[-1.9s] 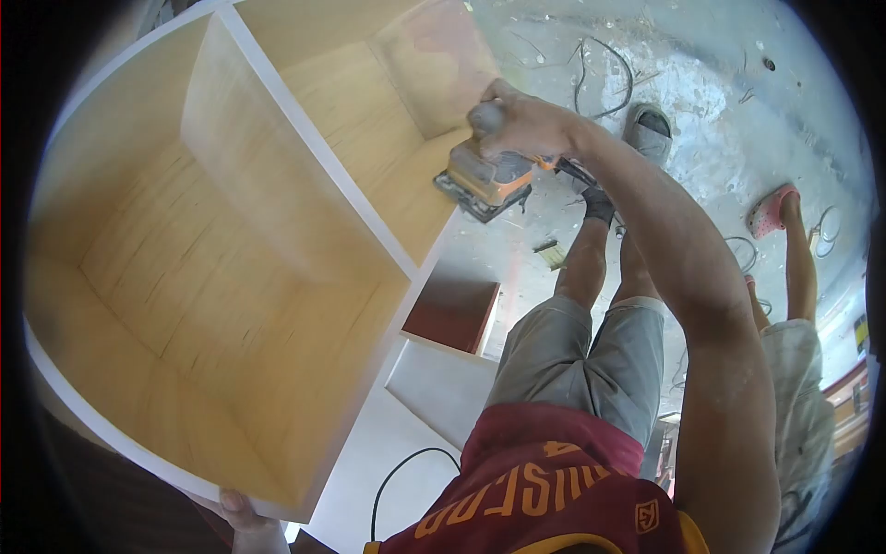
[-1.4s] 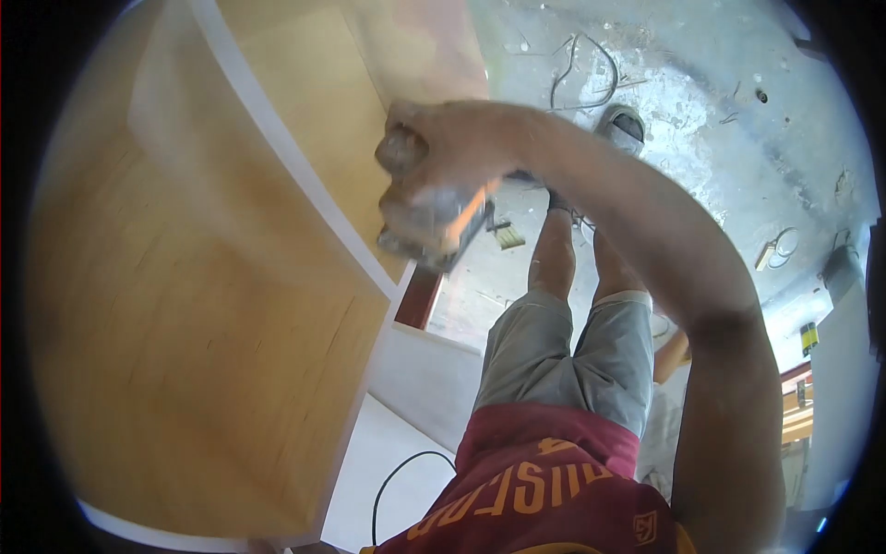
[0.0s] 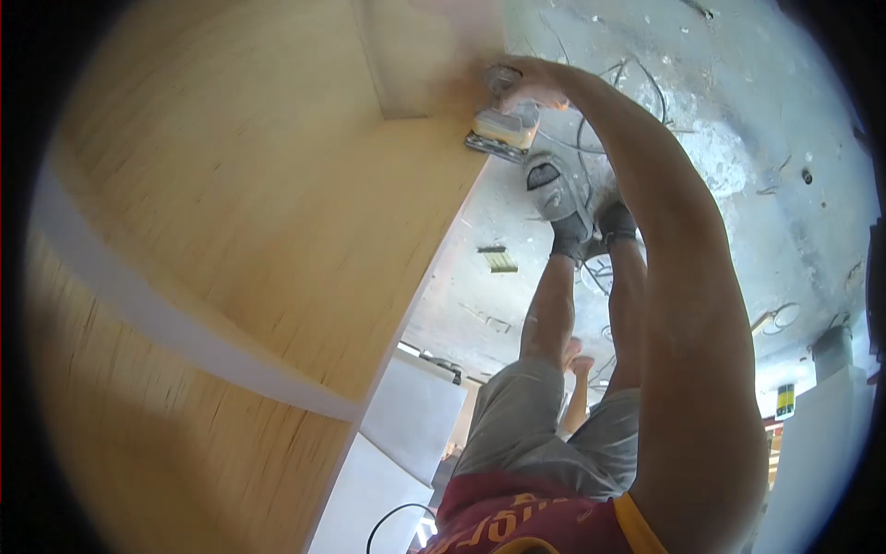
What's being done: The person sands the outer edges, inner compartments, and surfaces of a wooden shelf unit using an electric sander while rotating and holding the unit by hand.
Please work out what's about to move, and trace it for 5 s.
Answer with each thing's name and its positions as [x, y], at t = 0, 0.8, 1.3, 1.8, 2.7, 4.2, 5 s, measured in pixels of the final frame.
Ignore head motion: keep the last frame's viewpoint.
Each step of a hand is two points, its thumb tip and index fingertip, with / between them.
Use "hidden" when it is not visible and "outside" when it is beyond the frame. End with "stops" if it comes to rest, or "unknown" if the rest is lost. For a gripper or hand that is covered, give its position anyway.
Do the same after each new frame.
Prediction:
orange and gray electric sander: [504, 119] [718, 301] [738, 429] outside outside [770, 494] [676, 489]
two-compartment wooden shelf unit with white edges: [242, 277] hidden [80, 296] [133, 383] [128, 375] hidden hidden
right hand: [501, 113]/[487, 75] [730, 294]/[745, 259] [753, 451]/[786, 427] outside outside [761, 504]/[808, 476] [641, 503]/[714, 475]

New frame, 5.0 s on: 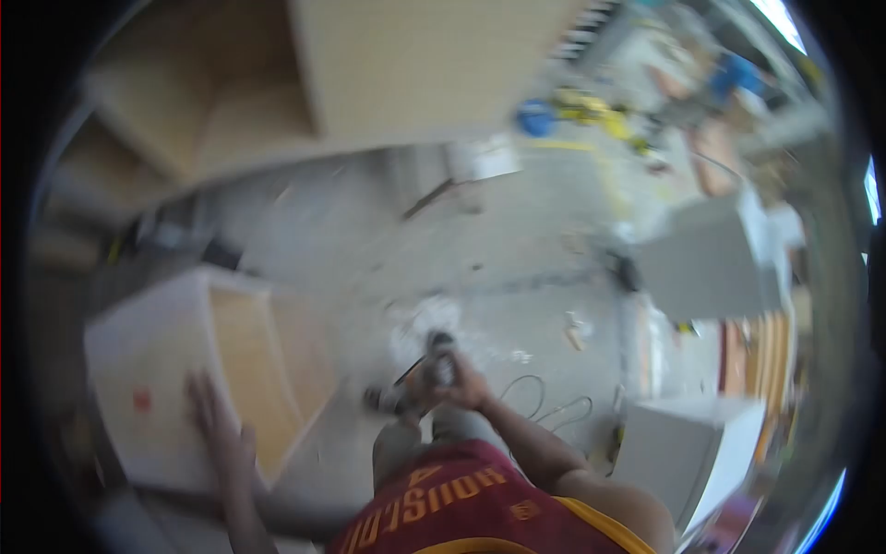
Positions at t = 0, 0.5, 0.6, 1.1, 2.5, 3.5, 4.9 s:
orange and gray electric sander: [435, 371] [363, 362] [328, 388] [281, 424] [251, 373] [360, 313] [307, 304]
two-compartment wooden shelf unit with white edges: [215, 381] [218, 371] [217, 370] [206, 380] [209, 362] [248, 353] [267, 370]
left hand: [240, 428]/[205, 377] [212, 399]/[191, 371] [204, 397]/[185, 372] [203, 397]/[183, 373] [206, 389]/[182, 367] [288, 346]/[256, 325] [279, 377]/[262, 345]
right hand: [436, 391]/[443, 353] [386, 361]/[371, 341] [356, 381]/[338, 372] [283, 407]/[269, 403] [259, 348]/[244, 352] [373, 308]/[369, 308] [312, 312]/[315, 285]

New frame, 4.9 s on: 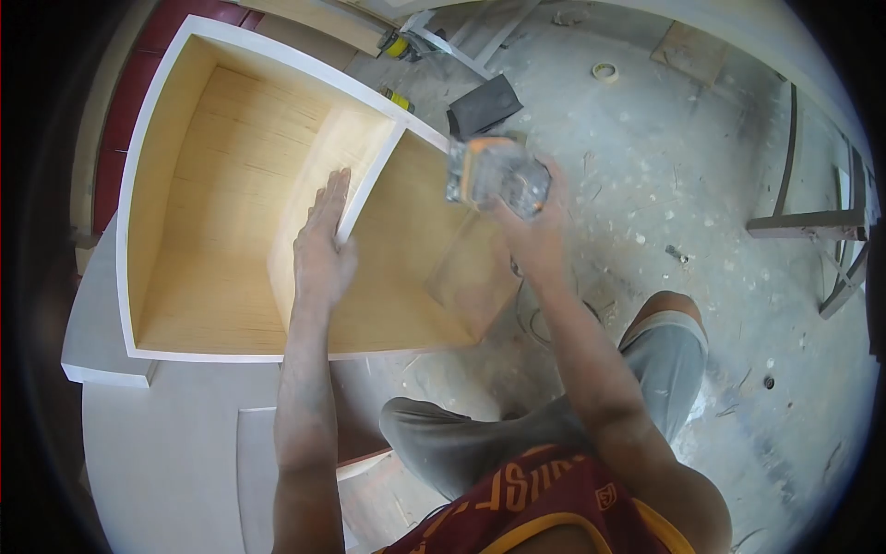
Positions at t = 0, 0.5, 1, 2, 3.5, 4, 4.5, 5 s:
orange and gray electric sander: [496, 176] [491, 166] [530, 190] [501, 168] [516, 166] [515, 158] [475, 122] [465, 118]
two-compartment wooden shelf unit with white edges: [318, 215] [322, 221] [326, 228] [332, 235] [335, 244] [331, 241] [328, 238] [324, 236]
left hand: [336, 242]/[345, 172] [339, 242]/[346, 172] [347, 244]/[342, 185] [374, 144]/[359, 130] [374, 147]/[347, 133] unknown
right hand: [494, 196]/[540, 156] [497, 182]/[542, 146] [534, 200]/[572, 171] [506, 193]/[540, 144] [521, 186]/[536, 131] [525, 179]/[533, 124] [494, 146]/[502, 82] [481, 149]/[491, 84]

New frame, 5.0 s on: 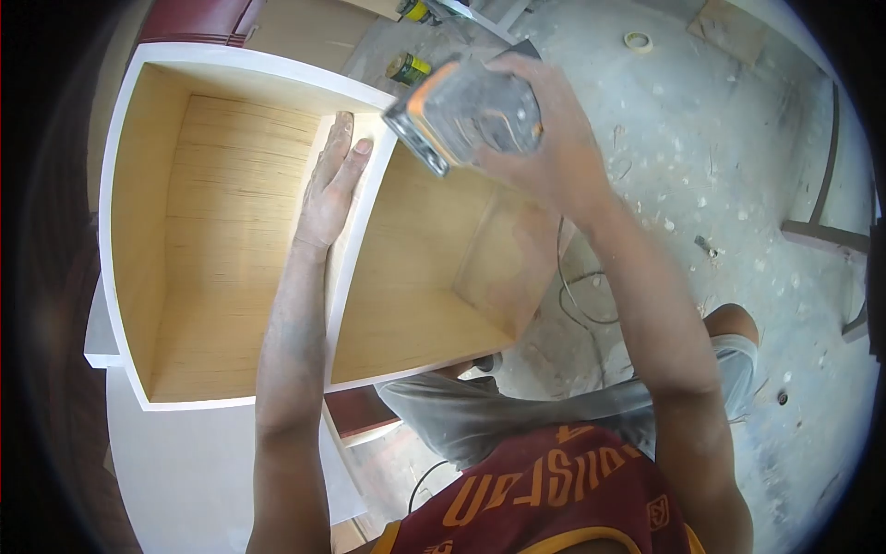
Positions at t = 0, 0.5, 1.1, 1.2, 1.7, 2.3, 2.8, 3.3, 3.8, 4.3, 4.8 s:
orange and gray electric sander: [464, 114] [437, 148] [557, 194] [569, 210] [555, 209] [570, 212] [569, 207] [537, 200] [539, 189] [532, 182] [516, 179]
two-compartment wooden shelf unit with white edges: [327, 235] [325, 231] [346, 243] [348, 247] [369, 242] [380, 244] [381, 244] [366, 250] [365, 247] [365, 246] [372, 245]
left hand: [359, 139]/[345, 121] [354, 143]/[345, 121] [359, 141]/[346, 118] [359, 140]/[350, 118] [367, 144]/[365, 120] [352, 148]/[373, 143] [353, 155]/[364, 141] [321, 163]/[351, 168] [328, 158]/[356, 159] [335, 159]/[352, 152] [335, 155]/[361, 152]
right hand: [485, 147]/[493, 72] [464, 180]/[473, 99] [554, 217]/[591, 179] [562, 224]/[596, 197] [548, 225]/[579, 203] [565, 221]/[593, 204] [571, 222]/[601, 200] [542, 228]/[568, 192] [547, 216]/[564, 175] [539, 210]/[557, 167] [522, 203]/[553, 160]

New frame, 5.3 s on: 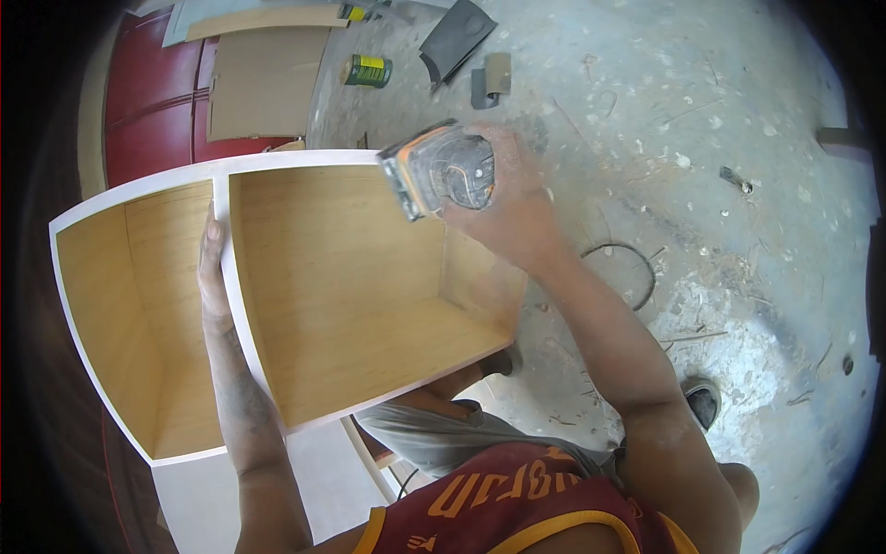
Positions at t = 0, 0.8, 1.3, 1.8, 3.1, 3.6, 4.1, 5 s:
orange and gray electric sander: [436, 170] [472, 173] [469, 178] [496, 185] [389, 177] [414, 174] [359, 162] [548, 201]
two-compartment wooden shelf unit with white edges: [282, 295] [276, 296] [277, 298] [277, 300] [253, 301] [248, 301] [242, 298] [307, 295]
left hand: [210, 222]/[249, 199] [206, 235]/[244, 206] [211, 234]/[237, 193] [208, 231]/[234, 195] [212, 236]/[223, 185] [213, 238]/[217, 187] [214, 234]/[214, 188] [207, 237]/[239, 214]
right hand: [457, 202]/[482, 135] [490, 211]/[492, 148] [481, 204]/[490, 146] [495, 207]/[522, 155] [426, 211]/[417, 133] [448, 203]/[437, 129] [391, 192]/[367, 111] [547, 213]/[580, 182]

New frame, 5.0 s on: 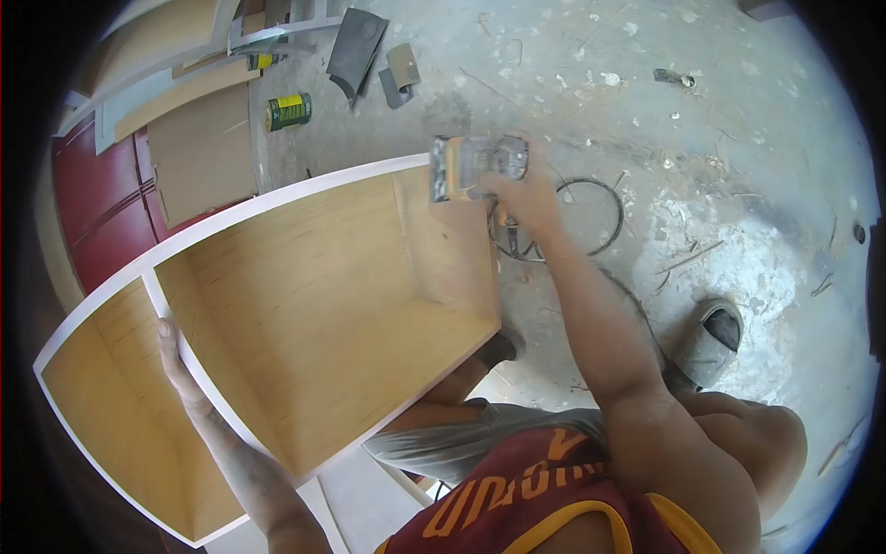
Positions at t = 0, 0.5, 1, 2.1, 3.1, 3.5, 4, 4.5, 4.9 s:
orange and gray electric sander: [475, 168] [503, 179] [503, 172] [490, 159] [462, 170] [462, 166] [472, 158] [464, 159] [457, 158]
two-compartment wooden shelf unit with white edges: [270, 346] [281, 327] stops
left hand: [160, 322]/[185, 291] [154, 324]/[174, 295] [152, 327]/[170, 300] [150, 335]/[168, 309] [148, 335]/[167, 309] [148, 337]/[165, 311] [150, 333]/[168, 308] stops
right hand: [477, 180]/[503, 136] [511, 177]/[537, 155] [509, 169]/[536, 142] [510, 186]/[505, 133] [490, 202]/[473, 150] [491, 197]/[474, 148] [490, 187]/[477, 133] [487, 189]/[471, 134] [480, 190]/[461, 136]

